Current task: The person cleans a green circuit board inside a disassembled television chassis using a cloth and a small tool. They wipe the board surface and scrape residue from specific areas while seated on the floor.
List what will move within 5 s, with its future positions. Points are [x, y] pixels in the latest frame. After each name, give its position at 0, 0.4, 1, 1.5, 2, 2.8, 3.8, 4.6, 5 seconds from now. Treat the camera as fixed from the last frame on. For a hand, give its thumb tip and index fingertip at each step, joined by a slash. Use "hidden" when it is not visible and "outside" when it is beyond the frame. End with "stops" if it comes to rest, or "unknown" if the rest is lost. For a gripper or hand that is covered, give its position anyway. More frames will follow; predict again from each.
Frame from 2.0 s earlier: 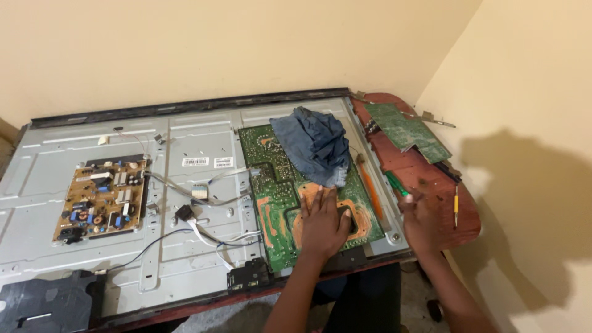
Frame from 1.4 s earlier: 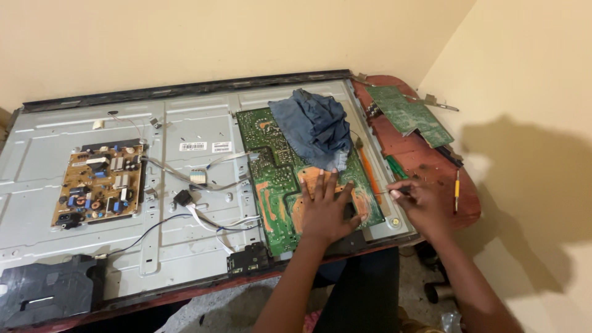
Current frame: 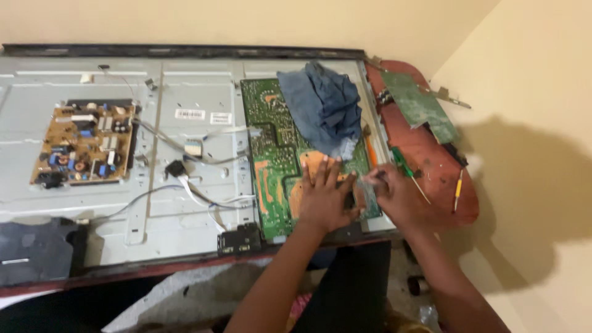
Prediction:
blue cloth: [321, 107] [321, 107] [321, 107] [321, 107] [321, 107] [321, 107] [321, 107] [330, 117] [352, 177]
thin metal scraper with red-black grip: [375, 178] [382, 206] [411, 202] [393, 212] [387, 214] [383, 205] [379, 207] [381, 219] [392, 217]
left hand: [362, 215]/[354, 176] [363, 217]/[355, 178] [360, 212]/[354, 179] [360, 216]/[363, 205] [356, 213]/[355, 209] [359, 215]/[359, 186] [356, 230]/[361, 200] [329, 141]/[332, 129] [300, 195]/[302, 180]
right hand: [378, 193]/[376, 190] [385, 199]/[383, 193] [423, 201]/[410, 197] [392, 213]/[389, 209] [384, 212]/[380, 210] [391, 228]/[382, 205] [388, 229]/[376, 203] [378, 217]/[376, 215] [385, 214]/[383, 211]

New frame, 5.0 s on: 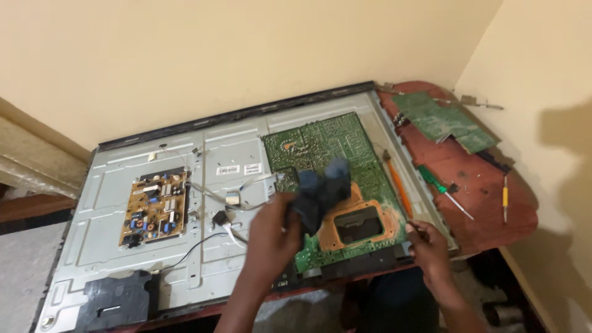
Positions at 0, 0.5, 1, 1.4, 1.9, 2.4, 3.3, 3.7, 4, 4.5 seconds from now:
blue cloth: [319, 194] [338, 248] [343, 247] [311, 248] [329, 233] [337, 230] [309, 217] [309, 215] [309, 213] [310, 218]
thin metal scraper with red-black grip: [416, 228] [417, 225] [418, 227] [418, 227] [417, 225] [416, 215] [393, 212] [399, 214] [395, 211] [394, 219]
left hand: [295, 215]/[295, 201] [311, 208]/[304, 208] [313, 243]/[307, 238] [365, 249]/[336, 223] [317, 234]/[321, 211] [342, 216]/[325, 195] [364, 241]/[364, 206] stops
right hand: [407, 226]/[408, 223] [407, 226]/[408, 221] [409, 227]/[410, 223] [407, 227]/[408, 223] [411, 224]/[409, 221] [418, 230]/[418, 212] [401, 231]/[391, 207] [410, 233]/[396, 215] [415, 233]/[399, 213] [402, 224]/[386, 206]

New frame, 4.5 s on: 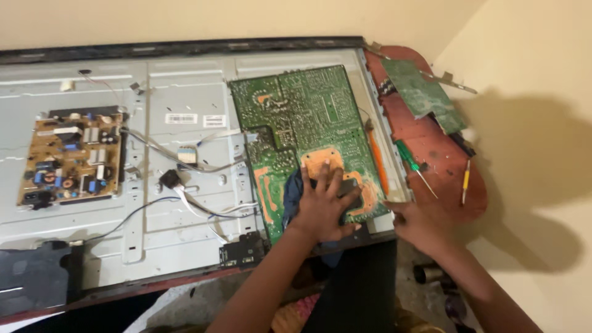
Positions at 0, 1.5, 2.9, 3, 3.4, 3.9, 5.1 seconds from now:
orange-handled brush: [377, 159] [377, 159] [393, 164] [391, 194] [388, 222] [417, 213] [405, 221]
thin metal scraper with red-black grip: [388, 204] [390, 213] hidden hidden [425, 240] [447, 231] hidden
right hand: [396, 210]/[381, 190] [394, 218]/[386, 198] [401, 191]/[401, 189] [409, 218]/[403, 220] [412, 251]/[401, 253] [437, 238]/[425, 242] [423, 224]/[420, 240]

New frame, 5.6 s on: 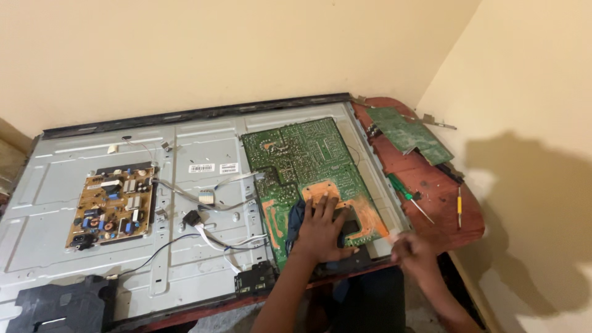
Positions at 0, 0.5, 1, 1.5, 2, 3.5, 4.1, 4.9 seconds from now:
orange-handled brush: [379, 225] [401, 223] [406, 229] [387, 212] [376, 212] stops
thin metal scraper with red-black grip: hidden [428, 243] [435, 246] [411, 240] [384, 233] [382, 239] [394, 201] [383, 202]
left hand: [355, 251]/[345, 206] [355, 251]/[345, 207] [355, 251]/[344, 207] [355, 250]/[345, 206] [353, 247]/[358, 218] [356, 249]/[362, 221] [352, 248]/[357, 218] [351, 247]/[355, 218]
right hand: [402, 238]/[400, 240] [413, 237]/[413, 250] [427, 241]/[429, 255] [392, 202]/[391, 208] [404, 256]/[383, 228] [393, 246]/[384, 230] [399, 212]/[397, 202] [388, 219]/[387, 209]

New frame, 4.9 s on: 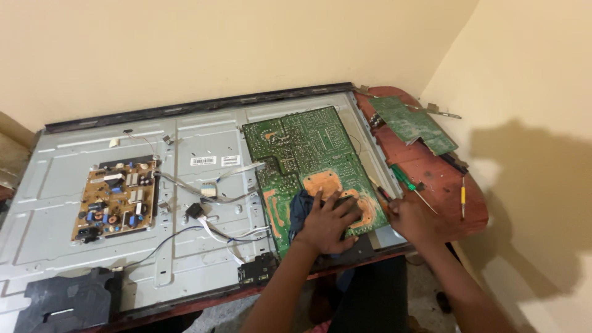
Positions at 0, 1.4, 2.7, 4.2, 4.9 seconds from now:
orange-handled brush: [381, 200] [406, 242] [392, 240] [392, 246] hidden
thin metal scraper with red-black grip: [382, 192] [382, 192] [382, 192] [389, 208] [383, 205]
left hand: [354, 240]/[359, 211] [355, 237]/[351, 196] [354, 237]/[352, 197] [353, 238]/[358, 211] [353, 239]/[356, 214]
right hand: [392, 212]/[392, 202] [437, 281]/[424, 256] [393, 229]/[393, 220] [388, 207]/[393, 203] [371, 216]/[380, 204]

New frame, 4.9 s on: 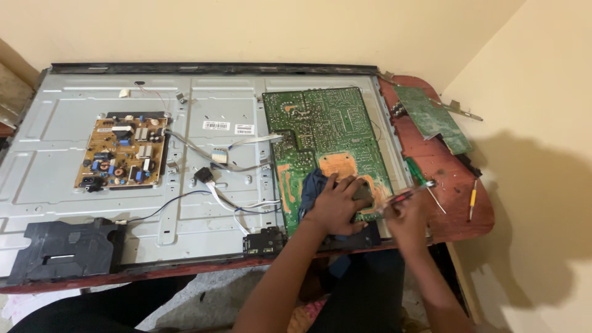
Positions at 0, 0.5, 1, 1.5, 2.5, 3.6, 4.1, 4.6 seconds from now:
blue cloth: [312, 190] [312, 188] [313, 187] [313, 188] [315, 189] [312, 194] [305, 206] [339, 217]
thin metal scraper with red-black grip: [401, 198] [398, 195] [383, 194] [374, 209] [383, 215] [405, 241] [399, 209] [363, 196]
left hand: [361, 227]/[368, 203] [360, 226]/[367, 200] [361, 225]/[366, 200] [361, 224]/[366, 197] [362, 227]/[367, 196] [358, 213]/[366, 206] [342, 191]/[335, 168] [328, 200]/[315, 177]
right hand: [382, 207]/[393, 196] [380, 207]/[392, 197] [381, 209]/[378, 199] [381, 213]/[374, 201] [381, 215]/[379, 200] [393, 230]/[386, 220] [388, 210]/[386, 204] [352, 185]/[353, 182]

